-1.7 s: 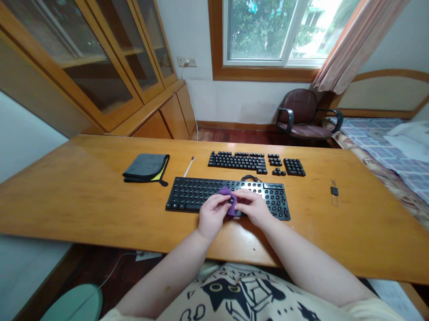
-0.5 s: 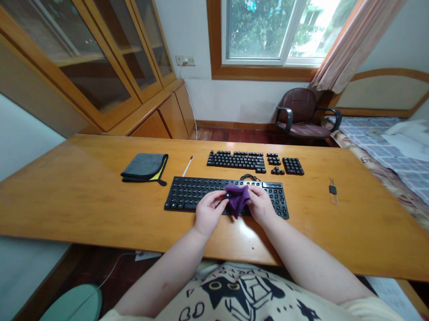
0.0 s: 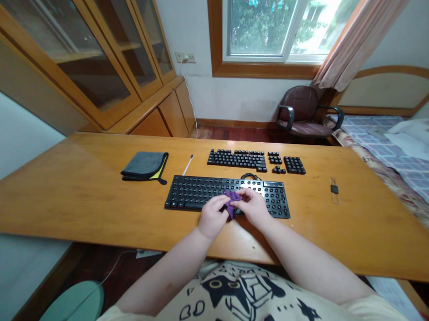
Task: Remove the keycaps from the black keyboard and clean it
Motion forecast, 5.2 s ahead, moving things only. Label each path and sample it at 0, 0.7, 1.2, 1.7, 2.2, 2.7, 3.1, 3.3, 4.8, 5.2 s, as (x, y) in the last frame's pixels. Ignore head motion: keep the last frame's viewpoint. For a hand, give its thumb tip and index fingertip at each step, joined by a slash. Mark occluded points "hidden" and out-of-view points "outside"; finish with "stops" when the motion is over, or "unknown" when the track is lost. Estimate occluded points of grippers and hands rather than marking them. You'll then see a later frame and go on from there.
purple cleaning cloth: (231, 202) (252, 185) (252, 184) (252, 184) (252, 184) (252, 185) (252, 185) (252, 185) (252, 185) (279, 185)
black keycap: (230, 198) (232, 202) (229, 207) (227, 209) (228, 210) (228, 208) (229, 206) (229, 208) stops
left hand: (229, 205)/(233, 200) (232, 206)/(235, 198) (229, 211)/(233, 205) (226, 213)/(230, 203) (229, 213)/(234, 203) (231, 213)/(235, 205) (227, 210)/(230, 199) (229, 212)/(230, 204) (229, 215)/(232, 212) (227, 215)/(231, 211)
right hand: (230, 203)/(234, 197) (263, 175)/(259, 176) (265, 172)/(262, 175) (264, 173)/(260, 175) (263, 173)/(260, 175) (263, 173)/(260, 175) (262, 173)/(259, 175) (262, 173)/(259, 174) (264, 173)/(260, 175) (289, 170)/(289, 166)

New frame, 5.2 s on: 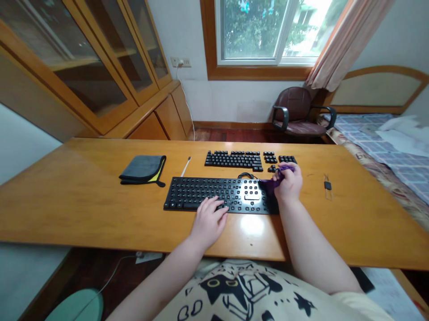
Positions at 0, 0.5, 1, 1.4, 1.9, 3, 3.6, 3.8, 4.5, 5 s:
purple cleaning cloth: (273, 183) (285, 180) (285, 180) (239, 205) (240, 196) (237, 214) (234, 207) (232, 208) (230, 208) (235, 210)
black keycap: (255, 169) (256, 168) (256, 170) (228, 198) (228, 190) (229, 201) (228, 194) (226, 191) (228, 196) (230, 198)
left hand: (224, 214)/(229, 210) (220, 210)/(225, 208) (217, 208)/(222, 205) (227, 205)/(225, 193) (228, 195)/(227, 188) (231, 205)/(226, 201) (225, 197)/(228, 190) (224, 197)/(227, 189) (227, 200)/(224, 197) (230, 201)/(226, 199)
right hand: (283, 169)/(283, 165) (255, 171)/(255, 168) (256, 171)/(256, 170) (233, 201)/(229, 196) (236, 199)/(233, 186) (232, 204)/(231, 197) (233, 194)/(232, 192) (231, 197)/(231, 194) (230, 201)/(228, 192) (234, 195)/(234, 195)

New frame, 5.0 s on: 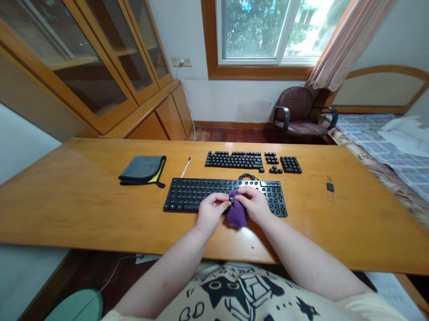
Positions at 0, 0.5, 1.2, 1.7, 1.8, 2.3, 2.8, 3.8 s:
purple cleaning cloth: (236, 212) (238, 203) (239, 212) (248, 201) (247, 198) (243, 199) (245, 198) (242, 204)
black keycap: (231, 200) (229, 195) (228, 197) (227, 199) (228, 200) (230, 202) (232, 199) (232, 208)
right hand: (235, 196)/(235, 197) (241, 191)/(239, 190) (235, 194)/(238, 192) (246, 191)/(244, 189) (239, 199)/(237, 195) (233, 204)/(232, 199) (235, 201)/(230, 197) (235, 208)/(234, 207)

